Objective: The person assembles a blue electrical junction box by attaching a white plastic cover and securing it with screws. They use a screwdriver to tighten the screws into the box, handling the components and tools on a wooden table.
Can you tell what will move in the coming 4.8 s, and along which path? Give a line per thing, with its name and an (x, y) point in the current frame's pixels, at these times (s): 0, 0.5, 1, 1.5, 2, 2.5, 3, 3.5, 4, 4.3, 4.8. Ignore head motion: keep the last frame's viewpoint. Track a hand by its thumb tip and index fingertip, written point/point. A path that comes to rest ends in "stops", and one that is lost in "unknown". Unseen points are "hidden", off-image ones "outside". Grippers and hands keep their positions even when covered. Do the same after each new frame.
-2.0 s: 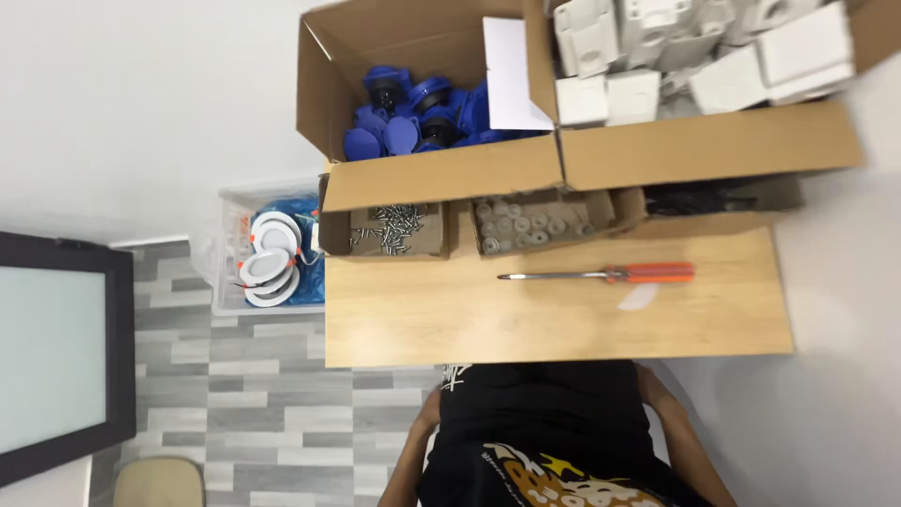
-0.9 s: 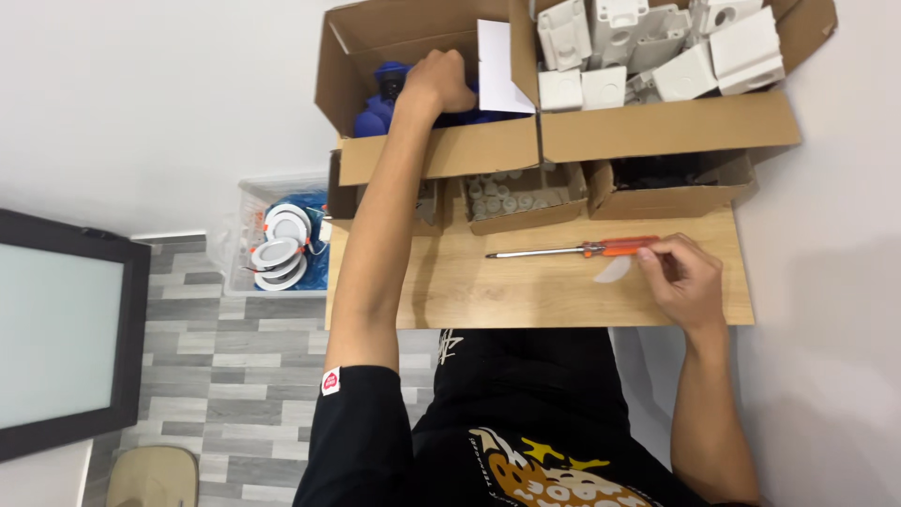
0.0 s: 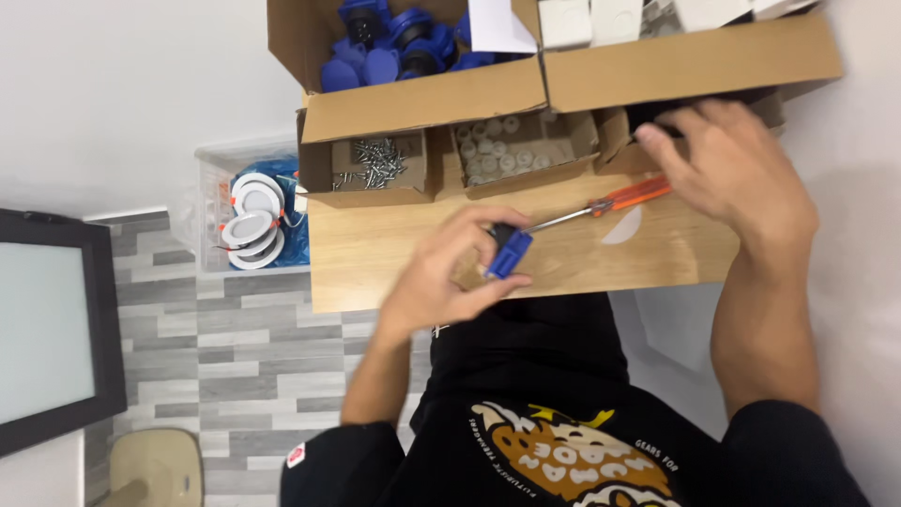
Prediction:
blue socket with flip lid: (507, 251) (529, 285) (524, 288) (532, 272) (537, 287) (547, 268) stops
black rubber gasket: hidden hidden (716, 178) (619, 255) (599, 275) (568, 282) (550, 272) stops
left hand: (523, 279)/(490, 266) (551, 300)/(520, 299) (568, 307)/(526, 272) (561, 285)/(531, 249) (552, 314)/(529, 257) (564, 314)/(537, 283) (535, 282)/(542, 285) stops
right hand: (649, 132)/(661, 131) (640, 95)/(675, 99) (727, 196)/(738, 194) (629, 272)/(636, 272) (615, 285)/(631, 265) (589, 289)/(596, 286) (569, 284)/(570, 287) (565, 280)/(567, 282) (564, 278)/(564, 277) stops

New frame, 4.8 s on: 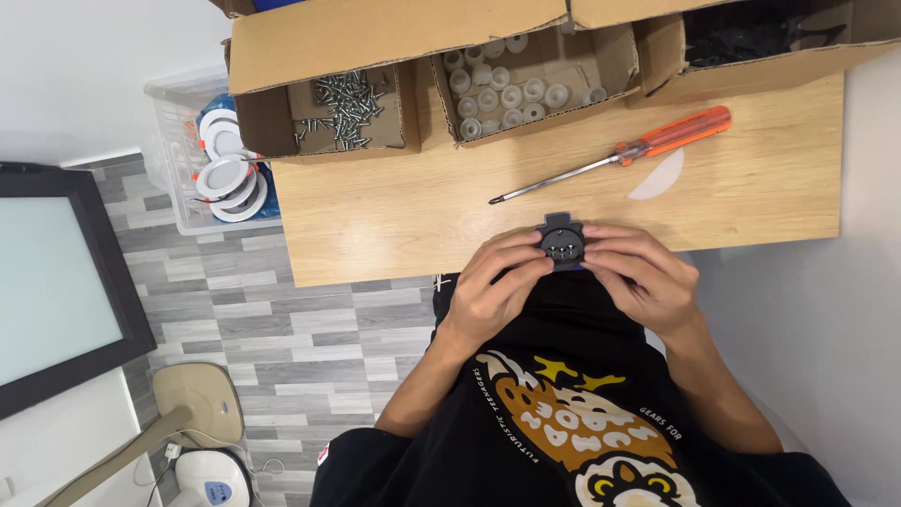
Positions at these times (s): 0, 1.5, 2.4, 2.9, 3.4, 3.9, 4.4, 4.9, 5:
blue socket with flip lid: (562, 241) (563, 256) (561, 253) (546, 257) (535, 265) (490, 273) (510, 274) (564, 257) (565, 256)
black rubber gasket: (562, 242) (563, 258) (563, 255) (549, 259) (537, 267) (492, 273) (521, 271) hidden hidden
white plastic housing: hidden hidden hidden hidden hidden (622, 214) (563, 248) stops
left hand: (551, 259)/(559, 259) (572, 293)/(549, 233) (573, 279)/(553, 222) (566, 278)/(538, 228) (553, 284)/(521, 241) (512, 300)/(476, 239) (531, 305)/(485, 241) (577, 284)/(568, 247) (580, 282)/(570, 246)
right hand: (580, 251)/(579, 250) (616, 250)/(608, 237) outside unknown

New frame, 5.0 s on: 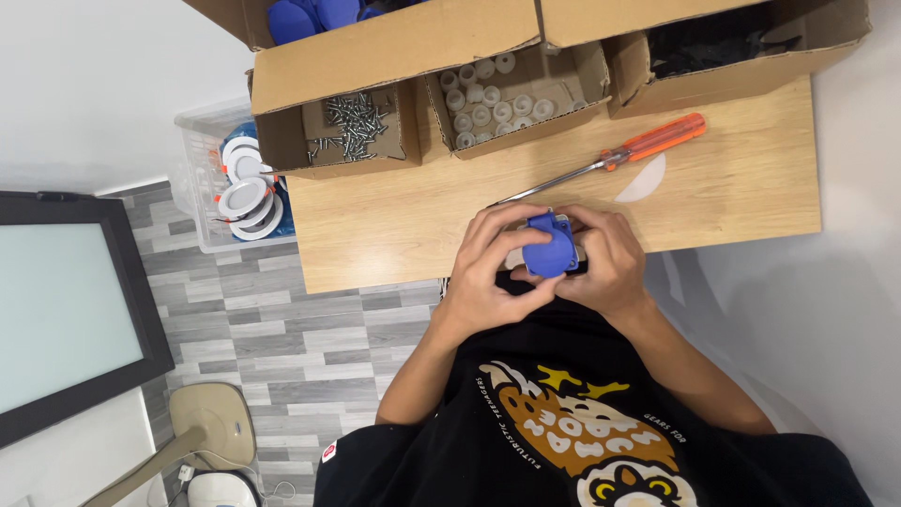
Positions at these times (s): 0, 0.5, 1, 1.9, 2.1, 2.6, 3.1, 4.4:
blue socket with flip lid: (548, 246) (548, 242) (550, 241) (547, 245) (544, 248) (537, 249) (536, 242) (521, 252)
white plastic housing: (552, 245) (550, 242) (552, 241) (547, 248) (543, 251) (535, 252) (536, 245) (523, 249)
small white plastic plug: hidden hidden hidden hidden hidden hidden (540, 132) (573, 233)
left hand: (564, 271)/(551, 235) (569, 270)/(557, 217) (573, 264)/(564, 212) (558, 269)/(563, 227) (545, 262)/(564, 230) (523, 258)/(535, 231) (571, 280)/(526, 245) (535, 273)/(516, 245)
right hand: (534, 259)/(569, 247) (540, 267)/(572, 246) (535, 253)/(572, 246) (484, 102)/(494, 104) (461, 95)/(496, 114) (421, 112)/(498, 120) (523, 157)/(527, 129) (578, 238)/(571, 220)

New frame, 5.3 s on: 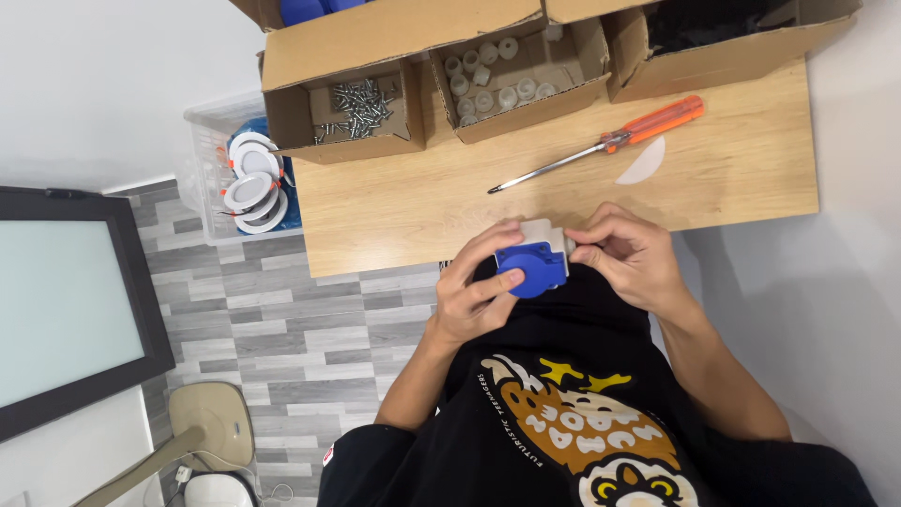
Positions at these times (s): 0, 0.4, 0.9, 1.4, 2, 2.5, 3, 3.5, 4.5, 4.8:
orange-handled screwdriver: (601, 146) (601, 146) (601, 146) (601, 146) (598, 154) (596, 137) (392, 78) (393, 79) (514, 98) (694, 138)
blue socket with flip lid: (532, 269) (546, 294) (539, 300) (537, 253) (541, 232) (529, 221) (531, 217) (535, 220) (537, 219) (533, 225)
white plastic housing: (536, 245) (546, 264) (542, 271) (538, 245) (541, 232) (529, 222) (532, 220) (535, 223) (538, 224) (533, 231)
small white plastic plug: (570, 244) (573, 252) (577, 264) hidden hidden hidden hidden hidden hidden hidden
small metal screw: hidden hidden hidden hidden hidden hidden hidden hidden (363, 120) (471, 161)
left hand: (532, 274)/(529, 276) (540, 291)/(546, 306) (536, 298)/(543, 311) (543, 266)/(535, 253) (552, 255)/(529, 226) (543, 246)/(520, 216) (544, 240)/(521, 204) (548, 243)/(524, 204) (549, 246)/(524, 205) (484, 261)/(458, 212)
right hand: (569, 250)/(568, 238) (579, 246)/(573, 259) (584, 290)/(581, 254) (592, 225)/(600, 205) (645, 151)/(635, 137) (684, 136)/(736, 74) (406, 90)/(389, 50) (396, 89)/(375, 39) (587, 89)/(643, 35) (837, 115)/(846, 81)

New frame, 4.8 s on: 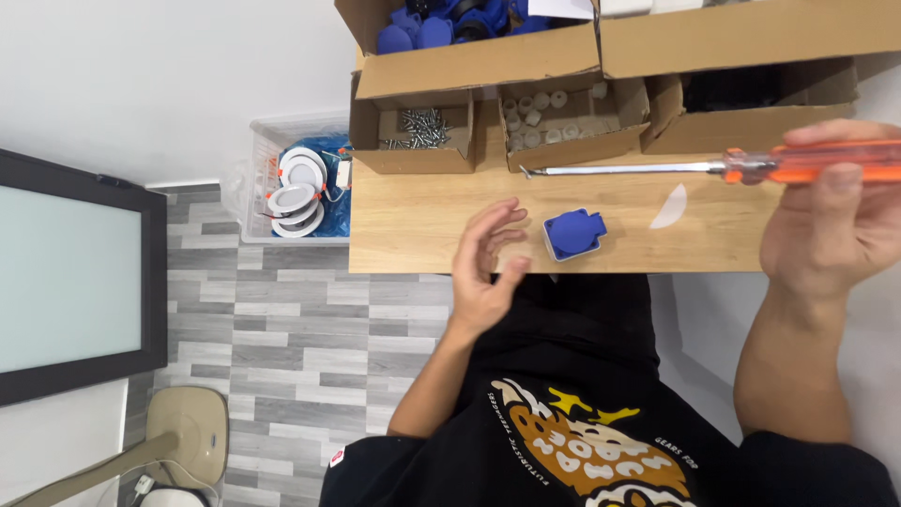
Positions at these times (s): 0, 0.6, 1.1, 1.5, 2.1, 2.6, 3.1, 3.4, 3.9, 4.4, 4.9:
orange-handled screwdriver: (724, 168) (715, 225) (721, 229) (715, 229) (712, 236) (708, 233) (748, 228) (742, 225) (732, 215) (703, 183) (677, 168)
small metal screw: (525, 172) (534, 237) (530, 244) (533, 243) (533, 241) (536, 247) (585, 265) (597, 258) (599, 246) (615, 221) (640, 214)
left hand: (527, 256)/(510, 211) (536, 245)/(534, 225) (527, 252)/(522, 247) (532, 251)/(527, 246) (529, 248)/(525, 243) (531, 250)/(532, 249) (560, 262)/(586, 225) (556, 260)/(606, 230) (579, 267)/(593, 228) (592, 266)/(598, 225) (590, 265)/(598, 223)
right hand: (844, 157)/(851, 132) (838, 214)/(879, 169) (849, 219)/(858, 176) (842, 220)/(875, 172) (833, 233)/(868, 184) (816, 224)/(873, 163) (878, 199)/(832, 166) (868, 194)/(826, 165) (832, 190)/(805, 157) (740, 174)/(806, 87) (671, 173)/(696, 90)

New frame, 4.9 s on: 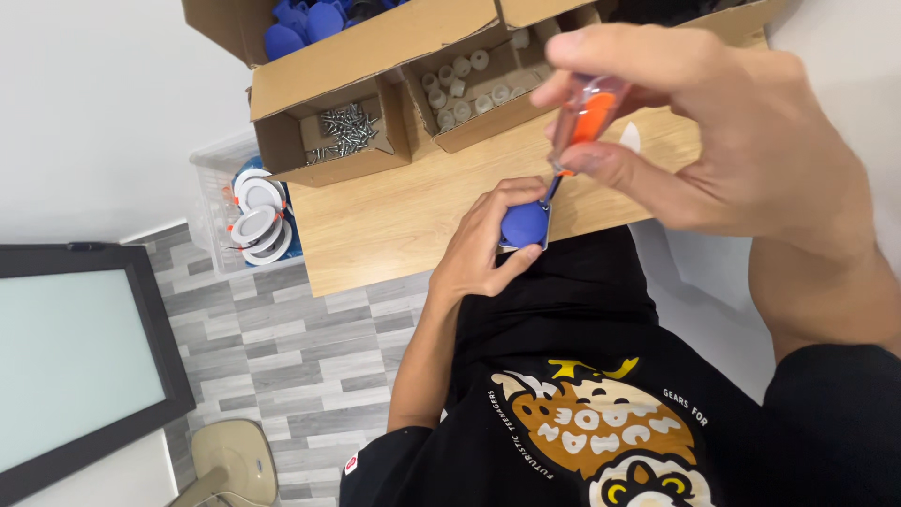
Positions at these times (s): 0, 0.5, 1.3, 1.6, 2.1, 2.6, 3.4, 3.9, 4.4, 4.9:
orange-handled screwdriver: (570, 148) (555, 148) (568, 148) (571, 159) (567, 162) (569, 160) (567, 155) (571, 168) (561, 162) (565, 180)
right hand: (572, 149)/(566, 51) (505, 174)/(507, 71) (508, 179)/(511, 95) (570, 189)/(521, 118) (579, 165)/(542, 125) (506, 179)/(505, 111) (501, 186)/(512, 115) (597, 175)/(519, 121) (514, 201)/(521, 121) (566, 186)/(514, 154)

